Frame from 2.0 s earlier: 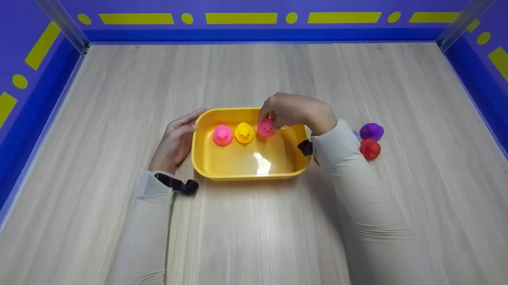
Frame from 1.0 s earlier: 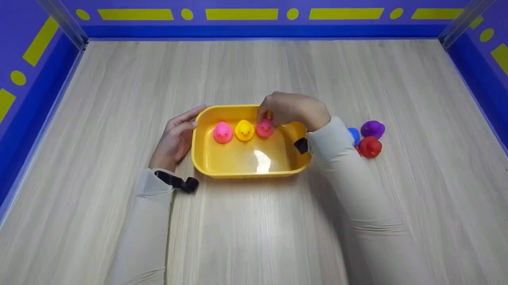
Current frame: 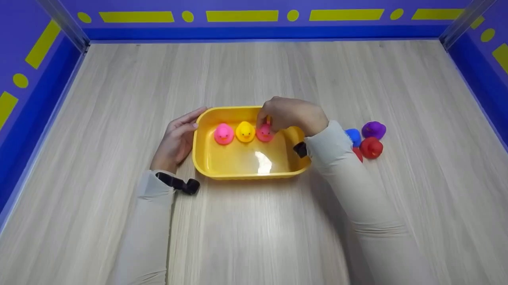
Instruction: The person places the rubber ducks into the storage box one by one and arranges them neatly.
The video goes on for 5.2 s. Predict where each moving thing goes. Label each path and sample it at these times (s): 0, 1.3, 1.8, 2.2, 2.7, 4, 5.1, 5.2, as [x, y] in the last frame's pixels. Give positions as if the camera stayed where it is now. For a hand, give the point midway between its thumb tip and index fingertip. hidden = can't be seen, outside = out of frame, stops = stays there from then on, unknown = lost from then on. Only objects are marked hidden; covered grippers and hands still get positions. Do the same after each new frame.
right hand: [269, 135] [281, 123] [304, 119] [325, 119] [344, 121] [371, 125] [375, 131] [376, 131]

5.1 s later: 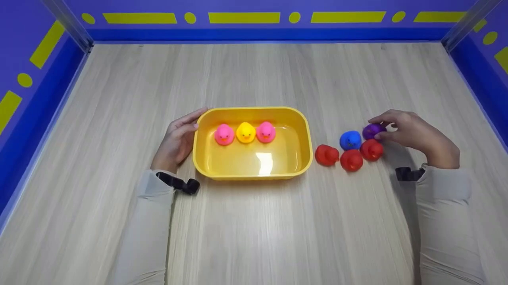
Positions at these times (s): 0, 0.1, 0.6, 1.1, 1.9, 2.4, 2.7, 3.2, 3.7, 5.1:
purple rubber duck: [374, 131] [374, 131] [373, 132] [368, 128] [361, 118] [351, 111] [343, 109] [325, 110] [310, 113] [288, 120]
right hand: [376, 133] [376, 133] [375, 133] [371, 133] [363, 124] [353, 119] [345, 117] [328, 117] [313, 120] [290, 126]

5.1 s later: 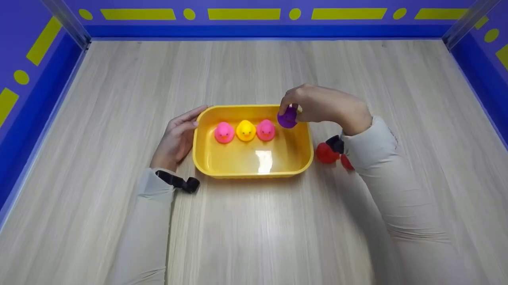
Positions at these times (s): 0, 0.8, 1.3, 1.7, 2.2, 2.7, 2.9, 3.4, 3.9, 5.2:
purple rubber duck: [288, 118] [284, 124] [283, 126] [285, 128] stops
right hand: [291, 124] [288, 129] [289, 130] [290, 131] [292, 132] [292, 132] [289, 133] [285, 132] [282, 131] [324, 129]

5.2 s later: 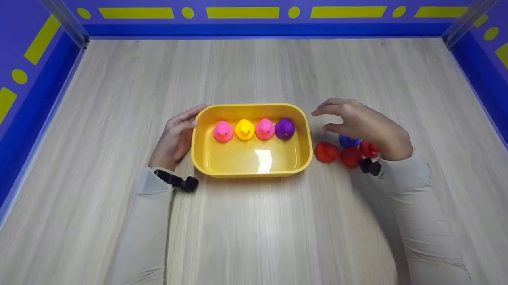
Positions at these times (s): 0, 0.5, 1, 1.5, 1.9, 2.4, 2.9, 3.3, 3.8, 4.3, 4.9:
blue rubber duck: [349, 140] [349, 140] [349, 140] [349, 140] [349, 140] [349, 138] [348, 136] [349, 136] [345, 133] [343, 129] [340, 124]
right hand: [322, 128] [334, 130] [341, 132] [346, 134] [350, 136] [352, 141] [352, 141] [353, 140] [350, 138] [349, 136] [343, 133]

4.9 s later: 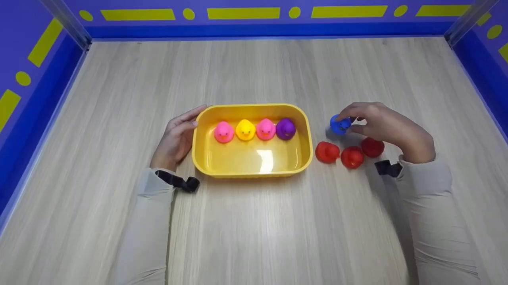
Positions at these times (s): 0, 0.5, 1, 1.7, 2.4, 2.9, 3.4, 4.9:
blue rubber duck: [341, 124] [333, 119] [323, 117] [302, 116] [279, 121] [265, 127] [254, 134] [230, 150]
right hand: [344, 133] [337, 127] [328, 125] [308, 125] [283, 128] [266, 134] [257, 143] [235, 153]

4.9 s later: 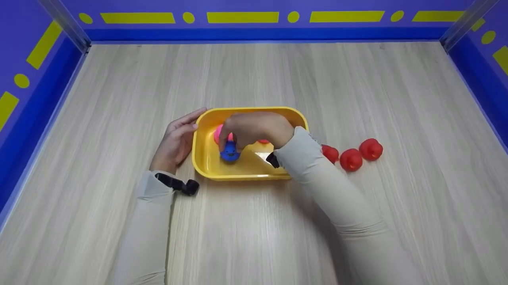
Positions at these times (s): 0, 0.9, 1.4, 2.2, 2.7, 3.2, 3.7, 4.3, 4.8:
right hand: [235, 156] [228, 158] [228, 154] [249, 143] [272, 141] [292, 143] [310, 142] [332, 140] [349, 142]

